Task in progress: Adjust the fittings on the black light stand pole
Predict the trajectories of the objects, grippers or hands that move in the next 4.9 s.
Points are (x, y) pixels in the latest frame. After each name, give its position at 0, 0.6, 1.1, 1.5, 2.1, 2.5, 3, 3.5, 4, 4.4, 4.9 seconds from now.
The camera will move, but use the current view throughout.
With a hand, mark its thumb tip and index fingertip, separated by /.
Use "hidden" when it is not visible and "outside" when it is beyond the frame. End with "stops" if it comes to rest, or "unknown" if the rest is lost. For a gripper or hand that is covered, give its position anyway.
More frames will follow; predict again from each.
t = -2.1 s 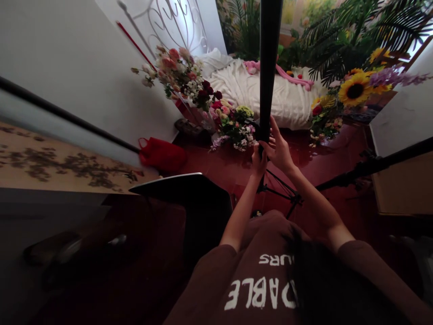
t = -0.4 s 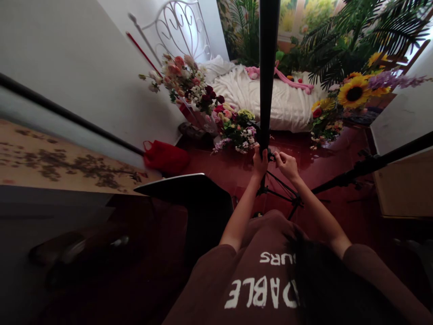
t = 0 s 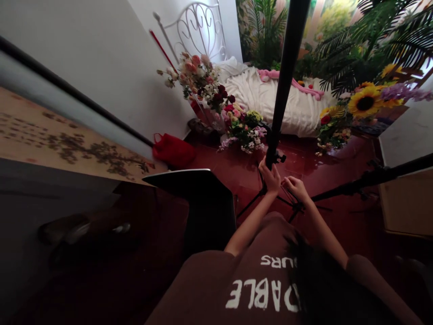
black light stand pole: (379, 177) (379, 177) (392, 168) (393, 168) (398, 168) (408, 166) outside (427, 156) (428, 155) (426, 157) (427, 159)
left hand: (272, 165)/(268, 158) (339, 188)/(339, 179) (358, 188)/(355, 184) (359, 189)/(354, 184) (356, 188)/(353, 183) (355, 188)/(355, 182) (356, 188)/(356, 184) (355, 188)/(355, 183) (356, 189)/(356, 184) (357, 189)/(356, 184) (303, 182)/(303, 184)
right hand: (284, 178)/(283, 183) (356, 194)/(358, 196) (364, 195)/(361, 191) (361, 196)/(362, 194) (365, 191)/(374, 184) (374, 175)/(386, 169) (413, 171)/(421, 162) (365, 201)/(365, 193) (370, 192)/(369, 189) (365, 191)/(363, 191) (329, 193)/(334, 197)

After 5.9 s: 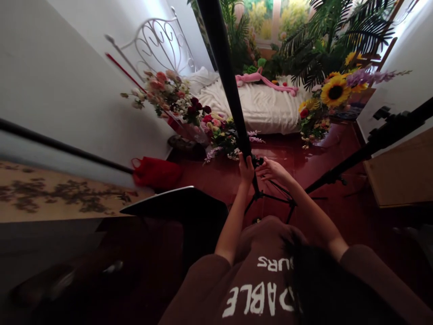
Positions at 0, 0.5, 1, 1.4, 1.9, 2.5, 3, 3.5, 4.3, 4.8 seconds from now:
black light stand pole: (239, 122) (241, 121) (241, 120) (241, 119) (242, 113) (240, 111) (242, 113) stops
right hand: (264, 156)/(262, 166) (262, 157)/(259, 163) (259, 164)/(263, 161) (244, 158)/(247, 148) (239, 144)/(241, 138) (244, 145)/(245, 135) (258, 163)/(261, 155) (258, 155)/(258, 158) (259, 161)/(260, 164) (261, 164)/(262, 173)

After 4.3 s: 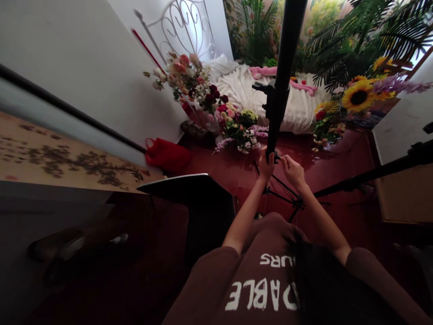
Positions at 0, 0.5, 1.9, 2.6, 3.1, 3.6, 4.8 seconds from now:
black light stand pole: (277, 108) (277, 110) (273, 125) stops
black light stand pole: (416, 157) (416, 157) outside (432, 149) (432, 151) outside (395, 164)
left hand: (271, 153)/(271, 148) (271, 157)/(267, 149) (359, 182)/(356, 180) (357, 183)/(355, 181) (357, 184)/(355, 179) (357, 183)/(357, 180) (354, 184)/(353, 178)
right hand: (281, 158)/(279, 162) (284, 161)/(280, 170) (364, 186)/(356, 191) (363, 190)/(363, 191) (371, 173)/(376, 168) (414, 155)/outside (364, 177)/(374, 169)

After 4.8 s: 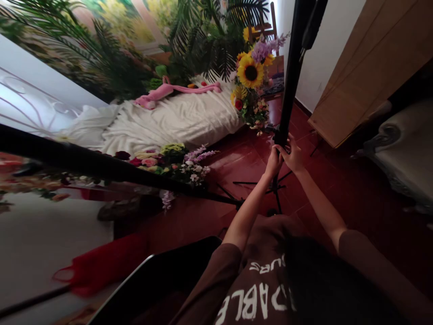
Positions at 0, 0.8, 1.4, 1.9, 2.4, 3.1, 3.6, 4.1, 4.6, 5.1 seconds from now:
black light stand pole: (139, 176) (139, 176) (139, 176) (139, 176) (115, 156) (125, 150) (124, 152) (110, 160) (125, 167) (134, 165)
left hand: (282, 151)/(281, 145) (283, 150)/(280, 146) (284, 152)/(281, 146) (212, 187)/(213, 182) (181, 189)/(188, 180) stops
right hand: (278, 145)/(281, 132) (293, 151)/(289, 153) (293, 147)/(289, 157) (266, 165)/(263, 162) (218, 176)/(215, 179) (195, 178)/(201, 189) (201, 187)/(203, 186) (138, 192)/(116, 150) (161, 192)/(143, 164) (183, 192)/(174, 179)

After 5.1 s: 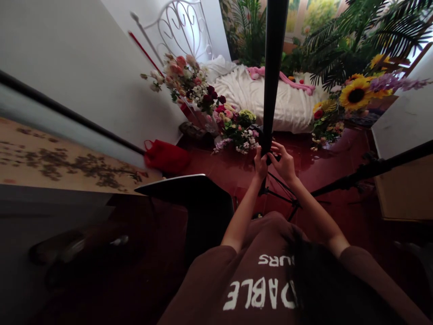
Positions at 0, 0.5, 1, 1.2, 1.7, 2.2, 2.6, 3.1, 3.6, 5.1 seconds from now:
black light stand pole: (269, 117) (269, 117) (268, 117) (268, 117) (268, 117) (267, 127) stops
black light stand pole: (376, 169) (376, 169) (376, 169) (376, 169) (376, 169) (376, 169) (376, 169) (385, 160) (383, 161) (414, 147)
left hand: (265, 150)/(267, 149) (265, 151)/(267, 148) (264, 151)/(267, 148) (264, 151)/(267, 148) (265, 152)/(265, 145) (279, 182)/(279, 176) (321, 181)/(322, 176) (351, 180)/(351, 174) stops
right hand: (269, 154)/(270, 141) (274, 164)/(274, 153) (276, 162)/(274, 153) (276, 160)/(275, 153) (272, 160)/(272, 154) (312, 177)/(311, 177) (339, 186)/(342, 190) (359, 190)/(355, 189) (361, 188)/(357, 188) (388, 159)/(390, 156)

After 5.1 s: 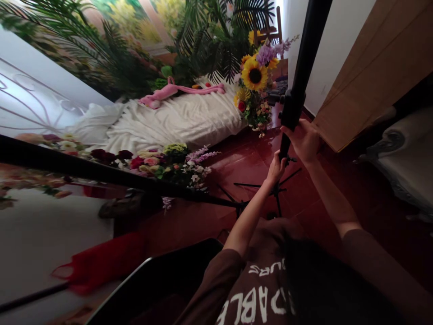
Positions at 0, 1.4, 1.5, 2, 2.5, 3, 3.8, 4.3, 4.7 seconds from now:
black light stand pole: (149, 185) (149, 185) (149, 185) (149, 185) (149, 185) (136, 168) (146, 165) (142, 166) (140, 165)
left hand: (284, 158)/(282, 151) (284, 158)/(283, 152) (284, 158)/(283, 152) (270, 171)/(270, 169) (185, 210)/(184, 203) (183, 193)/(189, 184) (187, 191)/(187, 182) stops
right hand: (283, 132)/(286, 125) (292, 155)/(299, 165) (292, 157)/(301, 164) (295, 163)/(295, 162) (272, 165)/(266, 163) (220, 181)/(212, 190) (196, 192)/(202, 195) (187, 204)/(179, 188) (163, 199)/(161, 180)

